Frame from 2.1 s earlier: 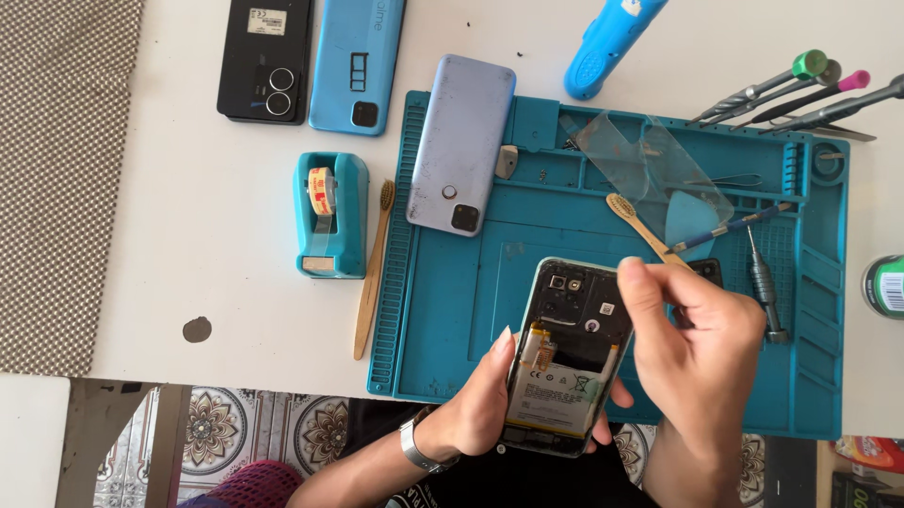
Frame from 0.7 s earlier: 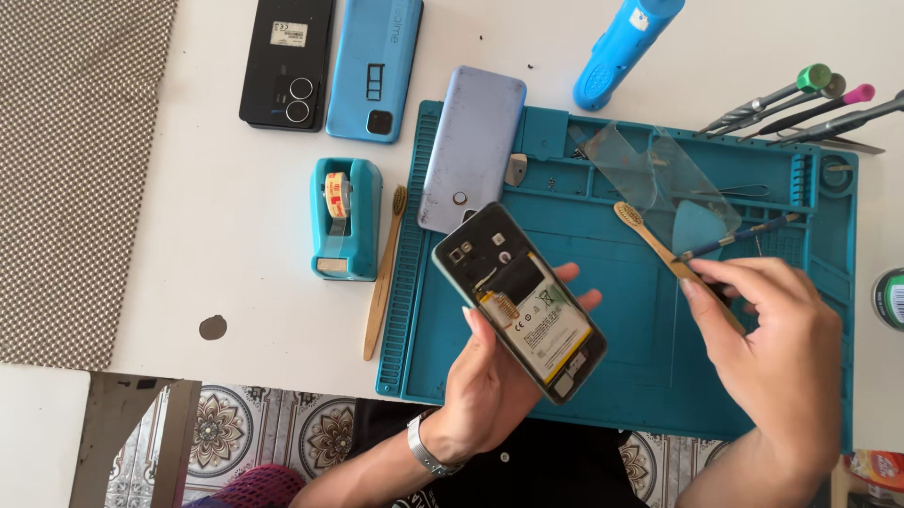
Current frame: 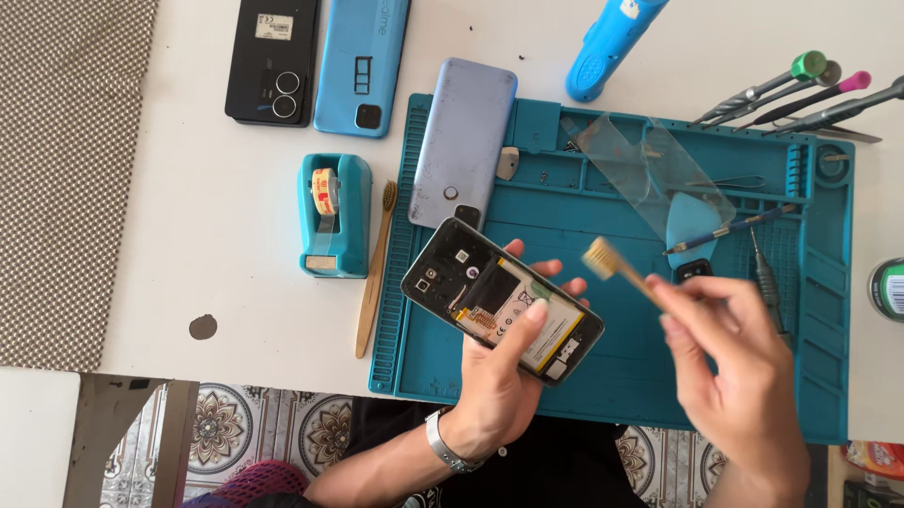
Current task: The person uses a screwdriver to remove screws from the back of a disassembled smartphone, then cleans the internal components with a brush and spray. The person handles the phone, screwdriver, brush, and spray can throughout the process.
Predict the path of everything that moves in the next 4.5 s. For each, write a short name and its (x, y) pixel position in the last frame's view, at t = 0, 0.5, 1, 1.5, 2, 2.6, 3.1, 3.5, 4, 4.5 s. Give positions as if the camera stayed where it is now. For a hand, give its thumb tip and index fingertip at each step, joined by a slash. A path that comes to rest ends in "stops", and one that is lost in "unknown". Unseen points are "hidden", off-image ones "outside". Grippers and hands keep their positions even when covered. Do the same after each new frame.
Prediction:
opened smartphone with exposed battery: (501, 301) (501, 297) (503, 295) (492, 290) (488, 294) (488, 295) (503, 302) (566, 301) (561, 291) (559, 292)
bamboo toothbrush with pale bristles: (653, 292) (600, 321) (640, 356) (643, 402) (632, 367) (631, 375) (635, 363) (668, 318) (632, 289) (619, 278)
left hand: (538, 310)/(518, 247) (533, 299)/(523, 248) (531, 299)/(521, 248) (519, 290)/(503, 243) (515, 294)/(500, 246) (515, 294)/(500, 247) (506, 299)/(510, 243) (520, 359)/(463, 239) (519, 328)/(472, 240) (514, 335)/(470, 240)
right hand: (668, 317)/(662, 280) (616, 356)/(596, 307) (666, 398)/(639, 348) (670, 427)/(641, 393) (674, 397)/(630, 359) (670, 402)/(630, 373) (568, 406)/(629, 287) (623, 355)/(642, 257) (613, 349)/(617, 258) (621, 326)/(618, 254)

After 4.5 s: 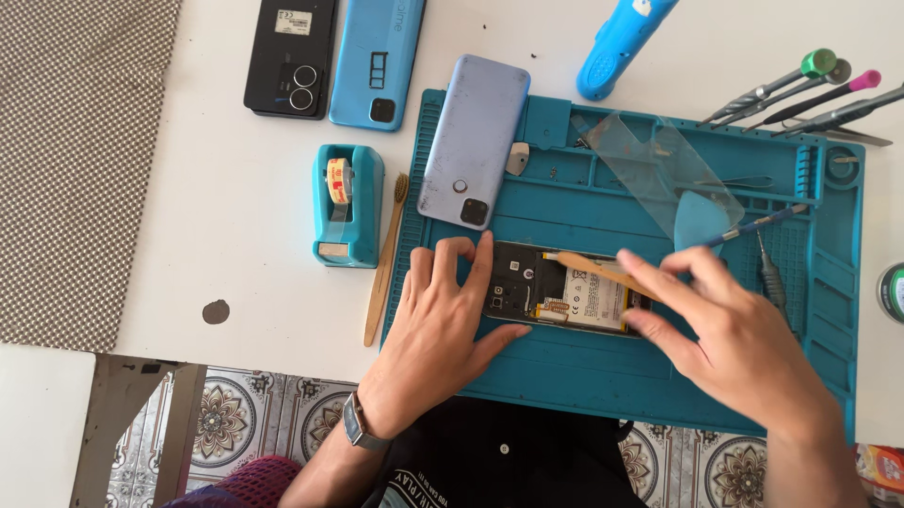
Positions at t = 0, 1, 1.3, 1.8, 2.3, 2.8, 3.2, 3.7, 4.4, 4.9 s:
bamboo toothbrush with pale bristles: (627, 279) (554, 307) (601, 300) (556, 375) (491, 349) (495, 324) (492, 312) (484, 294) stops
green spray can: (893, 294) (893, 294) (893, 294) (893, 294) (893, 294) (820, 447) (604, 400) (587, 395) (562, 384) (560, 381)
left hand: (522, 332)/(480, 237) (516, 345)/(484, 243) (517, 333)/(482, 242) (587, 380)/(589, 361) (491, 308)/(537, 332) (496, 293)/(546, 286) (493, 307)/(524, 278) (482, 293)/(498, 268) stops
right hand: (629, 327)/(626, 256) (598, 330)/(527, 290) (615, 323)/(609, 267) (582, 393)/(566, 361) (712, 344)/(754, 308) (690, 405)/(779, 341) (560, 413)/(614, 326) (545, 409)/(584, 319) (515, 384)/(542, 289) (514, 378)/(542, 285)

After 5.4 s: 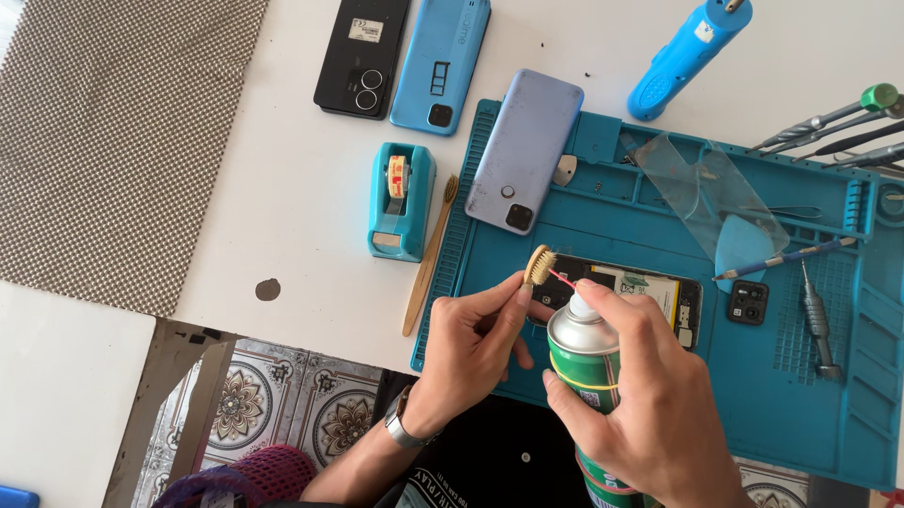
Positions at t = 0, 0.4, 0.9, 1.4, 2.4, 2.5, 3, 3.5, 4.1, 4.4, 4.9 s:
bamboo toothbrush with pale bristles: (527, 289) (526, 289) (541, 301) (572, 305) (614, 403) (609, 403) (615, 338) (625, 339) (613, 346) stops
green spray can: (593, 384) (594, 393) (713, 431) outside outside outside hidden hidden hidden hidden hidden
left hand: (525, 296)/(538, 267) (525, 295)/(535, 266) (543, 313)/(551, 272) (581, 325)/(599, 281) (616, 442)/(623, 426) (609, 437)/(618, 419) (554, 355)/(530, 210) (544, 317)/(523, 196) (534, 320)/(537, 210) (537, 322)/(541, 214) (538, 322)/(545, 216)
right hand: (551, 374)/(589, 285) (552, 387)/(587, 294) (668, 420)/(731, 332) (765, 418)/(854, 359) (673, 433)/(721, 327) (606, 430)/(624, 330) (645, 367)/(592, 317) (667, 367)/(608, 319) (653, 384)/(590, 329) (651, 385)/(583, 327) (643, 371)/(584, 326)

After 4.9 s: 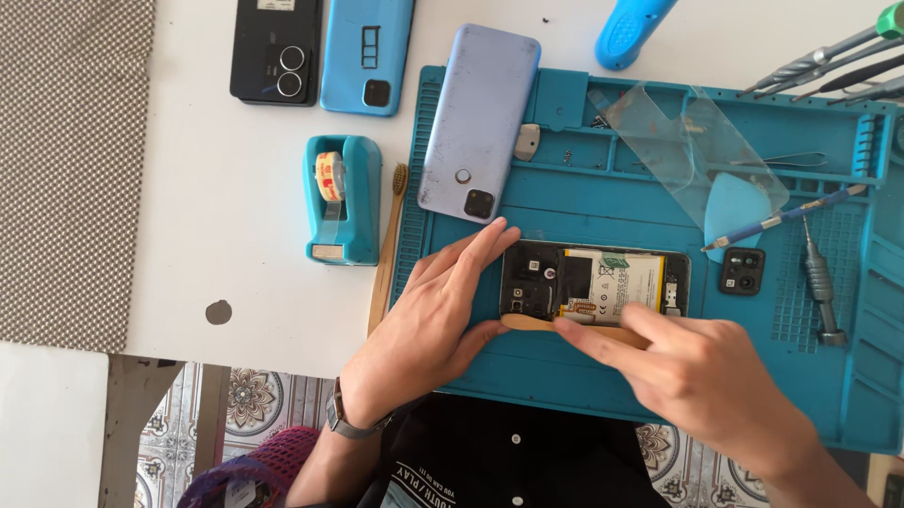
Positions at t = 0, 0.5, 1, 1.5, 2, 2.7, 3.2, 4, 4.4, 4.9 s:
bamboo toothbrush with pale bristles: (593, 333) (596, 336) (607, 346) (579, 284) (585, 260) (642, 260) (626, 267) (723, 280) (751, 306) (750, 287)
left hand: (504, 330)/(498, 216) (503, 332)/(499, 222) (504, 331)/(497, 221) (503, 331)/(496, 221) (505, 331)/(486, 212) (505, 332)/(496, 253) (504, 333)/(531, 277) (522, 335)/(527, 278) stops
right hand: (628, 359)/(560, 320) (640, 371)/(573, 328) (643, 375)/(572, 328) (599, 307)/(548, 271) (613, 274)/(550, 251) (658, 290)/(608, 252) (659, 294)/(599, 257) (738, 308)/(708, 269) (785, 333)/(746, 290) (782, 315)/(751, 275)

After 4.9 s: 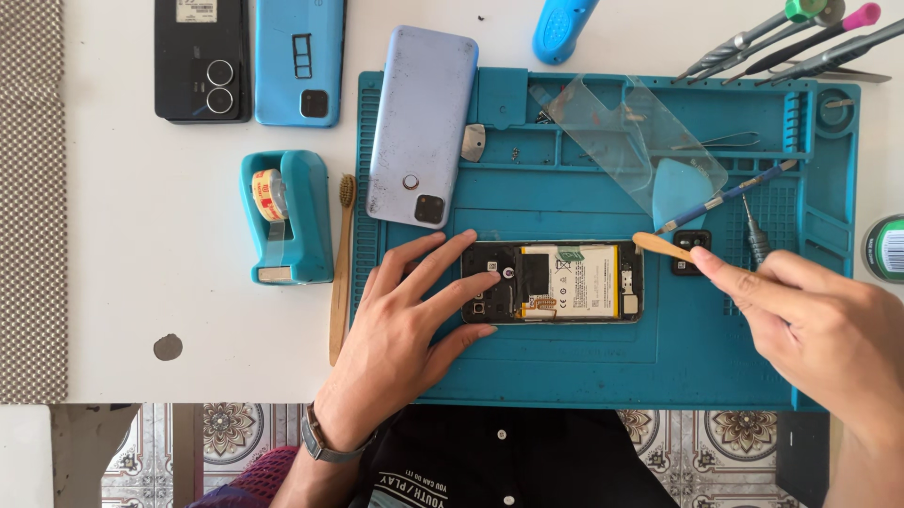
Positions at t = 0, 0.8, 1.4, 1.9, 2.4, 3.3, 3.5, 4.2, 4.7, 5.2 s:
opened smartphone with exposed battery: (551, 282) (551, 282) (551, 282) (551, 282) (551, 282) (551, 282) (551, 282) (543, 291) (496, 285) (515, 314)
bamboo toothbrush with pale bristles: (706, 262) (701, 310) (700, 287) (705, 345) (620, 340) (654, 250) stops
blue-handled pry tool: (725, 198) (725, 198) (725, 198) (725, 198) (725, 198) (725, 198) (710, 210) (617, 331) (604, 347) (755, 349)
left hand: (490, 332)/(489, 276) (489, 332)/(488, 276) (491, 333)/(492, 276) (491, 331)/(491, 275) (490, 333)/(492, 276) (487, 336)/(480, 260) (488, 336)/(479, 260) (484, 356)/(456, 296) (541, 359)/(499, 251) (551, 344)/(533, 270)
right hand: (737, 287)/(705, 252) (722, 341)/(700, 303) (725, 321)/(701, 281) (720, 372)/(693, 332) (655, 368)/(597, 330) (702, 267)/(683, 235) (751, 216)/(728, 191) (591, 341)/(604, 235) (543, 385)/(563, 284) (708, 309)/(652, 295)

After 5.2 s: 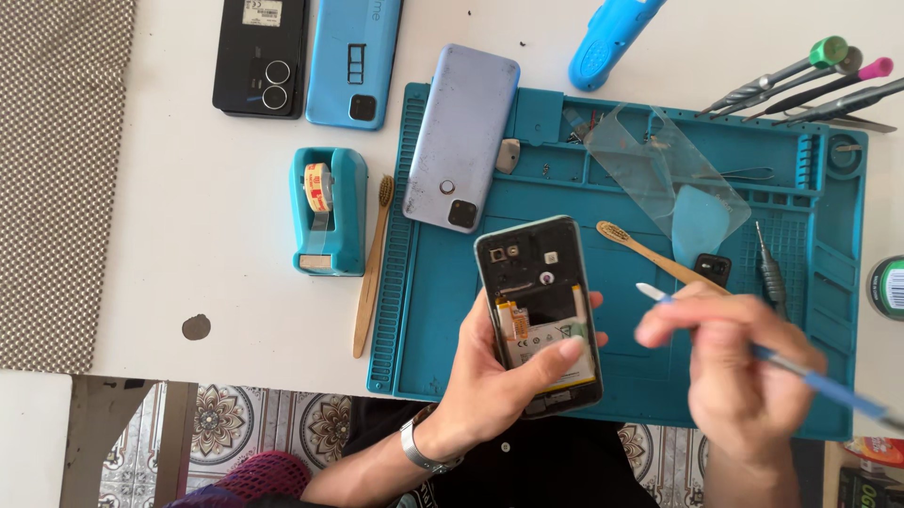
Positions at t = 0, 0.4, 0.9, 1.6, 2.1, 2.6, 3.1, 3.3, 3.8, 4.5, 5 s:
opened smartphone with exposed battery: (538, 316) (548, 325) (554, 327) (543, 319) (506, 309) (509, 307) (504, 306) (503, 306) (485, 315) (585, 316) (567, 312)
blue-handled pry tool: (770, 356) (679, 371) (654, 373) (636, 405) (649, 414) (636, 401) (642, 371) (643, 372) (675, 371) (716, 332) (733, 360)
left hand: (571, 346)/(557, 275) (578, 335)/(567, 282) (585, 340)/(573, 292) (574, 328)/(559, 290) (540, 313)/(521, 274) (551, 323)/(524, 272) (543, 320)/(516, 269) (546, 321)/(535, 280) (519, 316)/(501, 279) (535, 318)/(520, 264) (530, 307)/(510, 271)
right hand: (727, 318)/(671, 305) (615, 303)/(631, 278) (608, 296)/(615, 272) (595, 334)/(598, 309) (604, 354)/(608, 328) (590, 333)/(594, 314) (588, 306)/(589, 290) (586, 305)/(589, 291) (604, 307)/(604, 299) (698, 262)/(692, 238) (682, 293)/(674, 281)

